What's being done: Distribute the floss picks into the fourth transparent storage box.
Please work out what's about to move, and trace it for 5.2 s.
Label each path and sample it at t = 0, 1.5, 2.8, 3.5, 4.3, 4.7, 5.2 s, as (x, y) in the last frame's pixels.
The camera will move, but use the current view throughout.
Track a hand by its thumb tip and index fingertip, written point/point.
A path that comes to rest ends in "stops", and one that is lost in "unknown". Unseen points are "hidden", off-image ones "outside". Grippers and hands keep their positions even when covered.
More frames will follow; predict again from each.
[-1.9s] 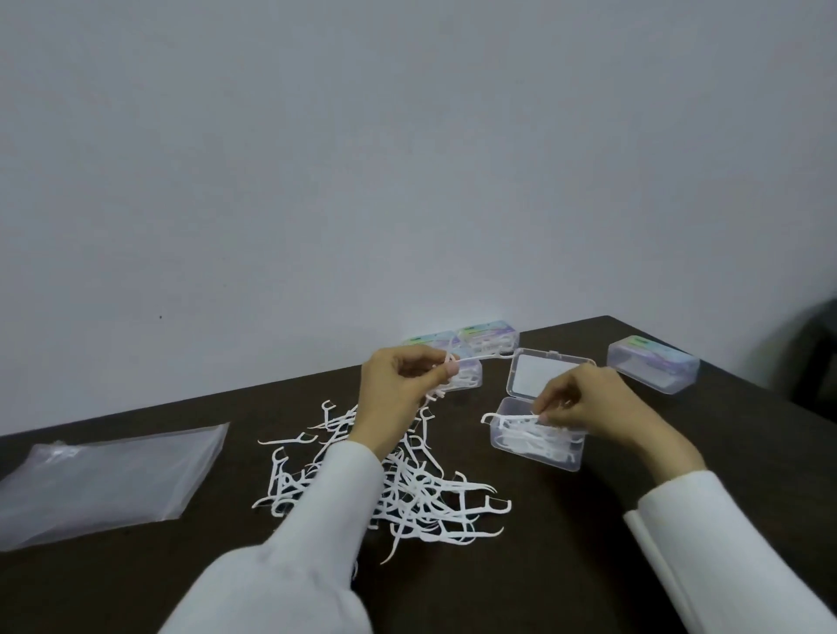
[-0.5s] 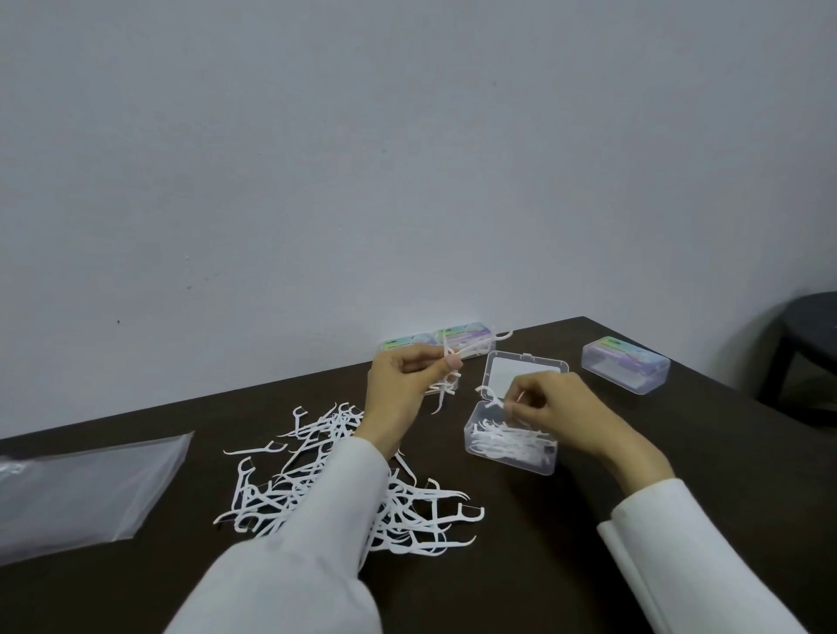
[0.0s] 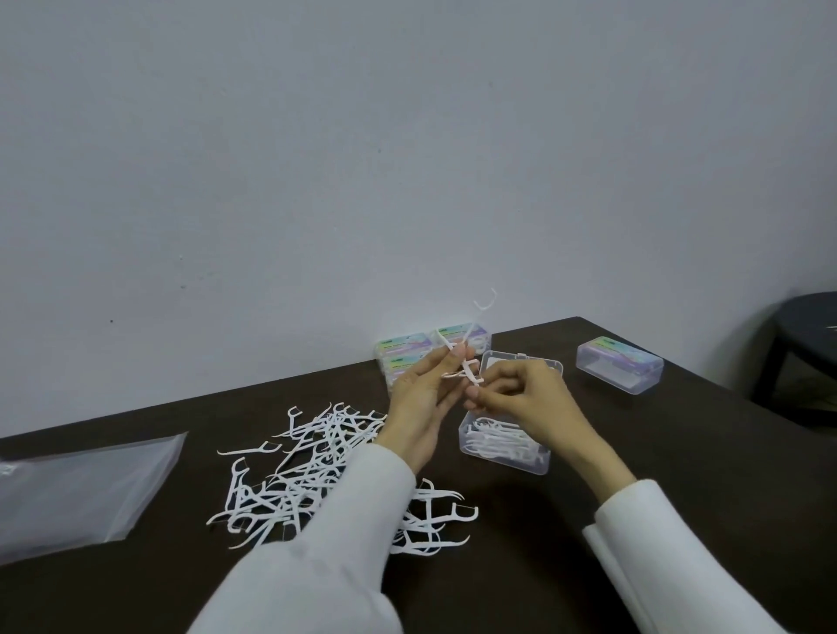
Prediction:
small bunch of white floss picks: (466, 356) (506, 400) hidden hidden hidden hidden hidden
small bunch of white floss picks: hidden hidden hidden hidden (412, 492) (408, 451) (470, 391)
tangled bunch of white floss picks: hidden hidden hidden hidden (340, 498) (332, 468) (342, 396)
left hand: (462, 348)/(470, 346) (495, 398)/(487, 395) (428, 418)/(436, 412) (382, 546)/(372, 455) (346, 504)/(356, 488) (328, 473)/(335, 461) (348, 410)/(349, 396)
right hand: (465, 391)/(464, 390) (528, 411)/(525, 412) (458, 426)/(462, 423) (412, 502)/(381, 471) (400, 489)/(405, 482) (411, 460)/(417, 461) (484, 406)/(484, 411)

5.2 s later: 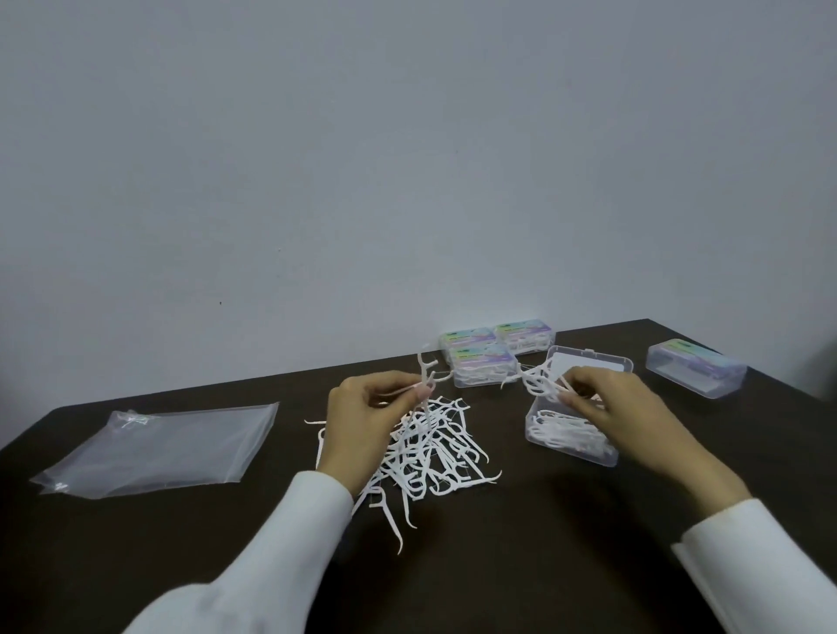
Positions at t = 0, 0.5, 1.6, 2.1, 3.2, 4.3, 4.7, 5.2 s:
small bunch of white floss picks: (540, 380) (558, 413) (543, 415) hidden hidden hidden hidden hidden
tangled bunch of white floss picks: (424, 375) (492, 354) (493, 344) (483, 341) (474, 337) (518, 349) (584, 356) (582, 412)
left hand: (429, 388)/(430, 376) (494, 347)/(496, 340) (493, 335)/(494, 329) (483, 331)/(485, 326) (472, 326)/(473, 322) (517, 342)/(518, 338) (585, 356)/(588, 348) (581, 422)/(588, 377)
right hand: (554, 396)/(554, 400) (573, 408)/(561, 391) (522, 397)/(518, 367) (506, 413)/(504, 390) (505, 449)/(507, 442) (575, 386)/(574, 389) (607, 390)/(610, 375) (602, 424)/(597, 399)

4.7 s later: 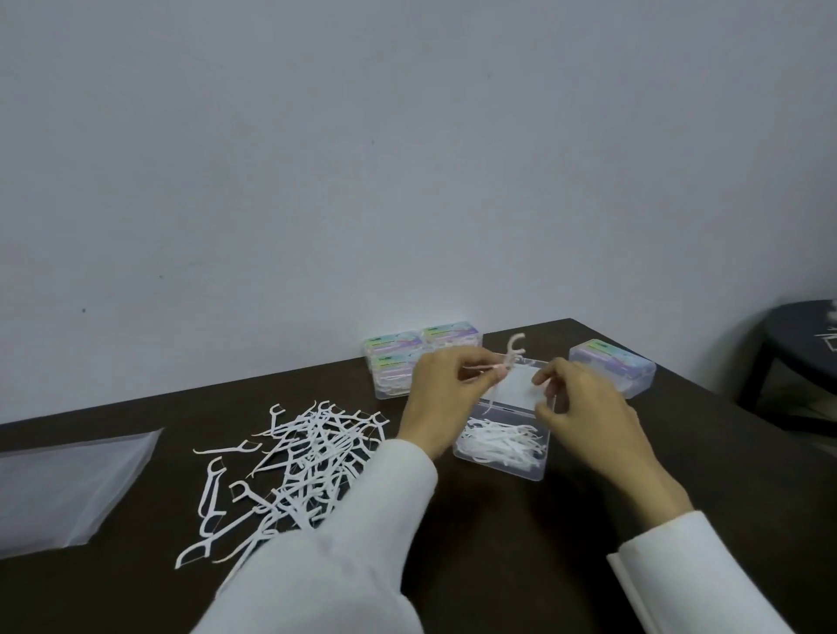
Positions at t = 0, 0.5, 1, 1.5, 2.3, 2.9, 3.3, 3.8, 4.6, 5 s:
tangled bunch of white floss picks: (505, 363) (505, 421) (488, 420) (486, 401) (502, 429) hidden hidden hidden hidden hidden
pile of white floss picks: (303, 471) (303, 471) (303, 471) (303, 471) (303, 471) (303, 471) (303, 471) (297, 492) (289, 470) (285, 466)
left hand: (505, 364)/(509, 354) (504, 433)/(511, 384) (469, 415)/(478, 395) (469, 395)/(470, 374) (481, 416)/(489, 397) (482, 425)/(487, 401) (449, 414)/(468, 402) (288, 587)/(298, 449) (314, 490)/(324, 433) (304, 493)/(312, 428)
right hand: (529, 398)/(531, 382) (525, 434)/(519, 408) (504, 434)/(512, 429) (493, 425)/(489, 419) (523, 422)/(514, 407) (502, 424)/(486, 421) (485, 413)/(473, 413) (364, 535)/(344, 421) (332, 470)/(365, 427) (350, 466)/(363, 447)

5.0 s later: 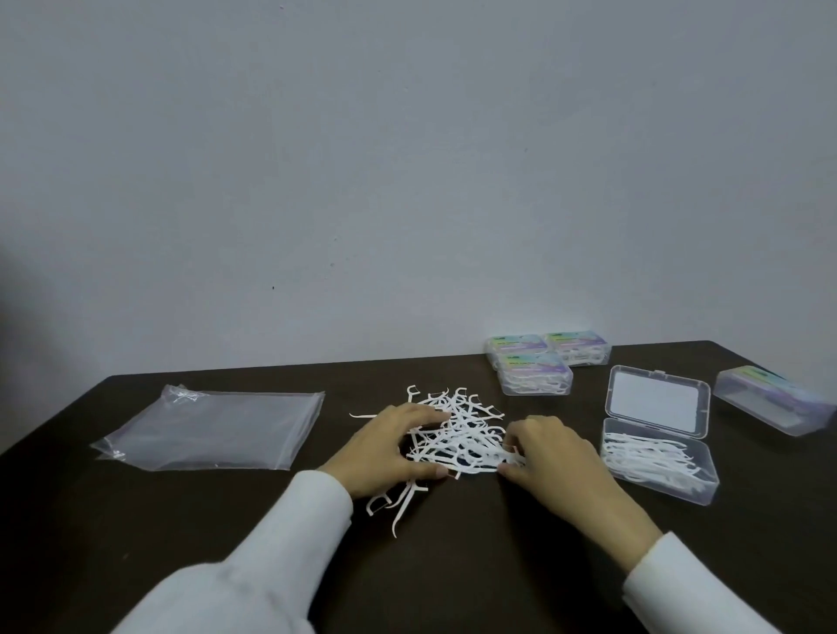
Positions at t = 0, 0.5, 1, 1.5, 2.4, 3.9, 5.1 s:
large bunch of white floss picks: (504, 457) (517, 438) (556, 406) (646, 388) (650, 439) (702, 426) (690, 418)
small bunch of white floss picks: hidden (452, 437) (469, 404) (554, 383) (629, 392) hidden hidden
left hand: (451, 466)/(456, 410) (456, 435)/(462, 421) (470, 400)/(472, 394) (550, 389)/(547, 378) (632, 395)/(635, 386) (666, 423)/(669, 415) (618, 396)/(639, 386)
right hand: (492, 450)/(502, 436) (518, 430)/(515, 417) (568, 411)/(569, 397) (669, 397)/(668, 379) (677, 436)/(658, 421) (744, 415)/(738, 404) (713, 402)/(706, 392)

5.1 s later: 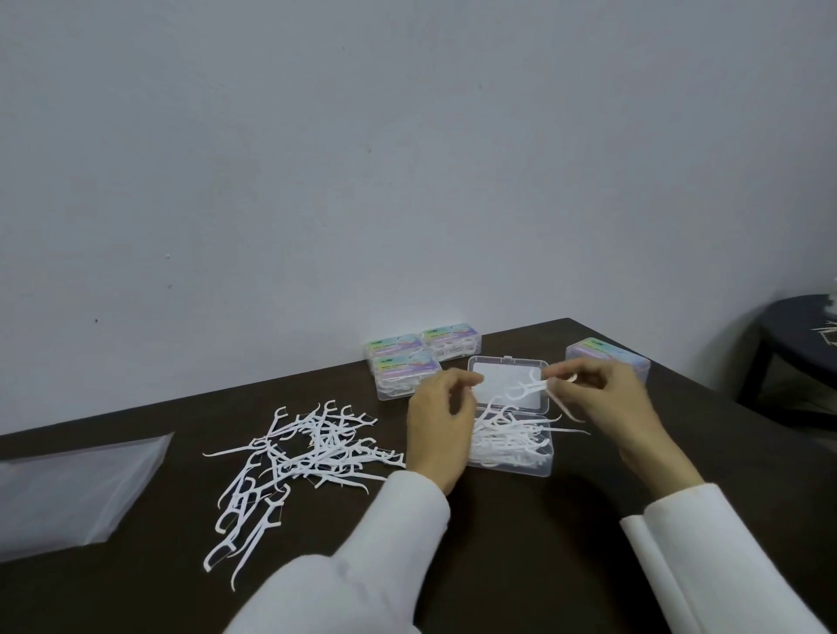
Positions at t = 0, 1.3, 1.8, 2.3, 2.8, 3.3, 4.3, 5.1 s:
large bunch of white floss picks: (530, 396) (536, 403) (553, 377) (540, 385) (519, 418) (506, 431) hidden hidden
left hand: (469, 385)/(485, 373) (481, 415)/(504, 385) (501, 416)/(512, 390) (491, 421)/(507, 403) (465, 409)/(474, 387) (477, 408)/(489, 391) (483, 421)/(515, 409) (323, 449)/(338, 423)
right hand: (547, 378)/(541, 370) (552, 396)/(548, 391) (565, 368)/(564, 365) (554, 376)/(547, 378) (520, 415)/(516, 416) (531, 395)/(521, 404) (515, 433)/(520, 434) (385, 453)/(381, 439)

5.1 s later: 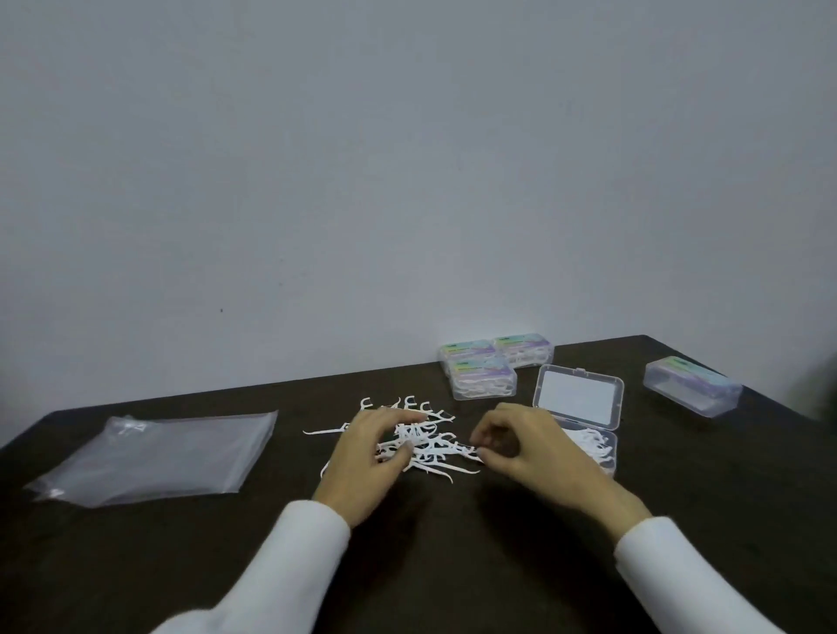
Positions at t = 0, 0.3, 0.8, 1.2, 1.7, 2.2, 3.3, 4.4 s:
small bunch of white floss picks: hidden hidden hidden (359, 450) (361, 429) (480, 412) (563, 436) hidden
few white floss picks: hidden hidden hidden hidden (444, 412) (572, 408) (589, 439) hidden
pile of white floss picks: (416, 442) (374, 448) (372, 431) (388, 430) (396, 430) stops
left hand: (415, 438)/(432, 415) (373, 497)/(349, 425) (367, 472)/(359, 436) (354, 445)/(366, 434) (361, 426)/(371, 420) (481, 415)/(493, 403) (528, 402)/(544, 383) (522, 413)/(534, 392)
right hand: (471, 447)/(467, 434) (418, 471)/(408, 399) (427, 464)/(427, 457) (454, 458)/(438, 448) (449, 415)/(441, 408) (575, 413)/(566, 401) (596, 424)/(595, 422) (596, 406)/(610, 386)

